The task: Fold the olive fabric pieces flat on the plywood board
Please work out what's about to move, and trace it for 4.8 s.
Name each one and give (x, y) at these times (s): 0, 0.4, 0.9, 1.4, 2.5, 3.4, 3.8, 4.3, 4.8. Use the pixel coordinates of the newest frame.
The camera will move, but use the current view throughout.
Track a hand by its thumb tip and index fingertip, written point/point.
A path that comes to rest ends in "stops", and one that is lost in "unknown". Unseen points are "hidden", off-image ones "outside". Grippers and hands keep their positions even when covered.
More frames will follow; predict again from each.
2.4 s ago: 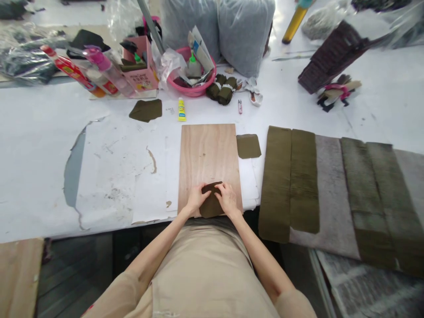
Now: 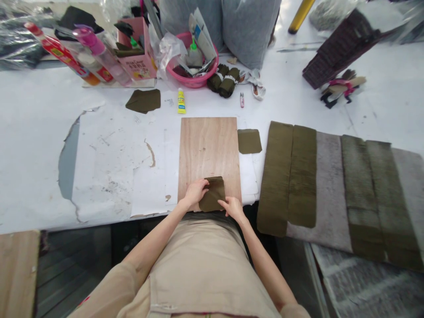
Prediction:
left hand: (207, 190)/(209, 187) (206, 189)/(209, 186) (202, 190)/(202, 187) (201, 190)/(199, 186) (201, 189)/(198, 186) (201, 189)/(198, 186) (201, 190)/(200, 184) (201, 190)/(204, 190) (202, 188)/(202, 188)
right hand: (219, 200)/(222, 206) (222, 195)/(224, 201) (222, 194)/(224, 201) (222, 195)/(223, 201) (222, 195)/(223, 201) (214, 186)/(213, 182) (212, 185)/(212, 185) (217, 191)/(219, 186) (220, 195)/(222, 200)

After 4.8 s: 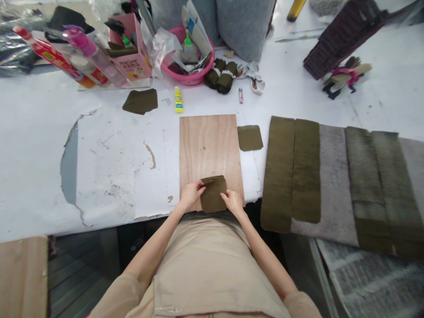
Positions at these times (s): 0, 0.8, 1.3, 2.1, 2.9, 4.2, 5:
right hand: (222, 194)/(225, 199) (222, 194)/(225, 199) (222, 194)/(226, 196) (222, 184)/(222, 183) (221, 183)/(223, 184) (221, 182)/(223, 185) (222, 182)/(221, 181)

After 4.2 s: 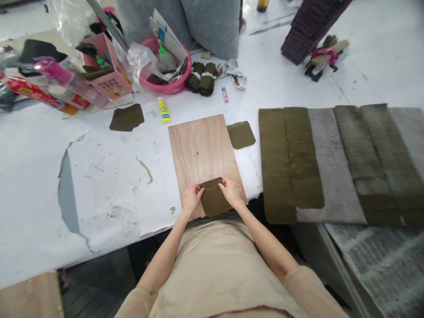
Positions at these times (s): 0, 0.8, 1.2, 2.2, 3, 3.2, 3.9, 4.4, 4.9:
small olive fabric piece: (214, 197) (215, 199) (217, 199) (296, 208) (295, 204) stops
left hand: (203, 189)/(200, 192) (203, 188)/(202, 184) (206, 190)/(204, 191) (302, 193)/(294, 188) (301, 187)/(296, 183) (300, 187)/(295, 183) (300, 186)/(295, 182) stops
right hand: (220, 184)/(223, 186) (220, 184)/(220, 183) (219, 189)/(219, 185) (327, 202)/(322, 207) (323, 198)/(321, 203) (320, 198)/(320, 203) (320, 197)/(320, 202) (321, 197)/(321, 202) (321, 197)/(323, 199)

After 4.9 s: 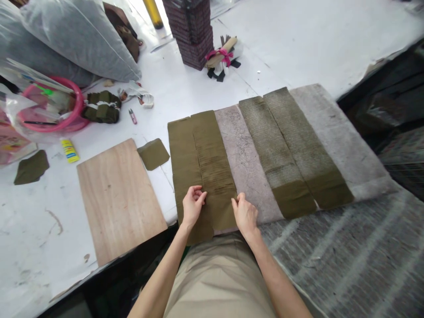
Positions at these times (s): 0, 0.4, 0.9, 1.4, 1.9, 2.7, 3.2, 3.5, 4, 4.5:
small olive fabric piece: (220, 212) (219, 213) (222, 213) (222, 213) (222, 213) (222, 213) (201, 223) (200, 222) (199, 222) (198, 225)
left hand: (205, 193)/(201, 189) (201, 200)/(203, 193) (207, 202)/(208, 189) (195, 205)/(198, 196) (203, 204)/(207, 198) (203, 213)/(210, 205) (184, 216)/(185, 211) (185, 217)/(184, 211) (186, 217)/(188, 209) (186, 217)/(191, 209)
right hand: (235, 200)/(239, 201) (234, 201)/(239, 201) (236, 199)/(240, 194) (216, 213)/(212, 207) (219, 217)/(214, 211) (227, 211)/(224, 201) (209, 214)/(207, 208) (204, 210)/(204, 207) (203, 212)/(204, 208) (201, 216)/(200, 217)

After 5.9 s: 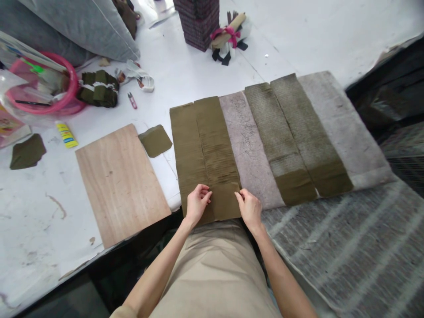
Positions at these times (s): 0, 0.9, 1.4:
left hand: (212, 192)/(208, 190) (214, 191)/(211, 188) (218, 189)/(219, 181)

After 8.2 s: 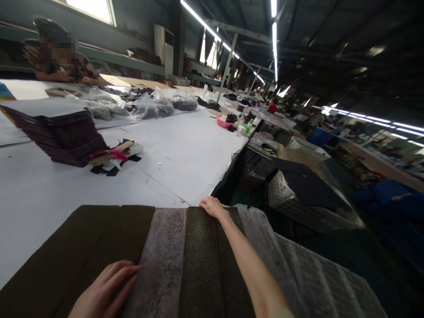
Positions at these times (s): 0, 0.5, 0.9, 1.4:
left hand: (139, 279)/(145, 270) (171, 241)/(173, 238) (184, 219)/(183, 214) (200, 215)/(199, 215)

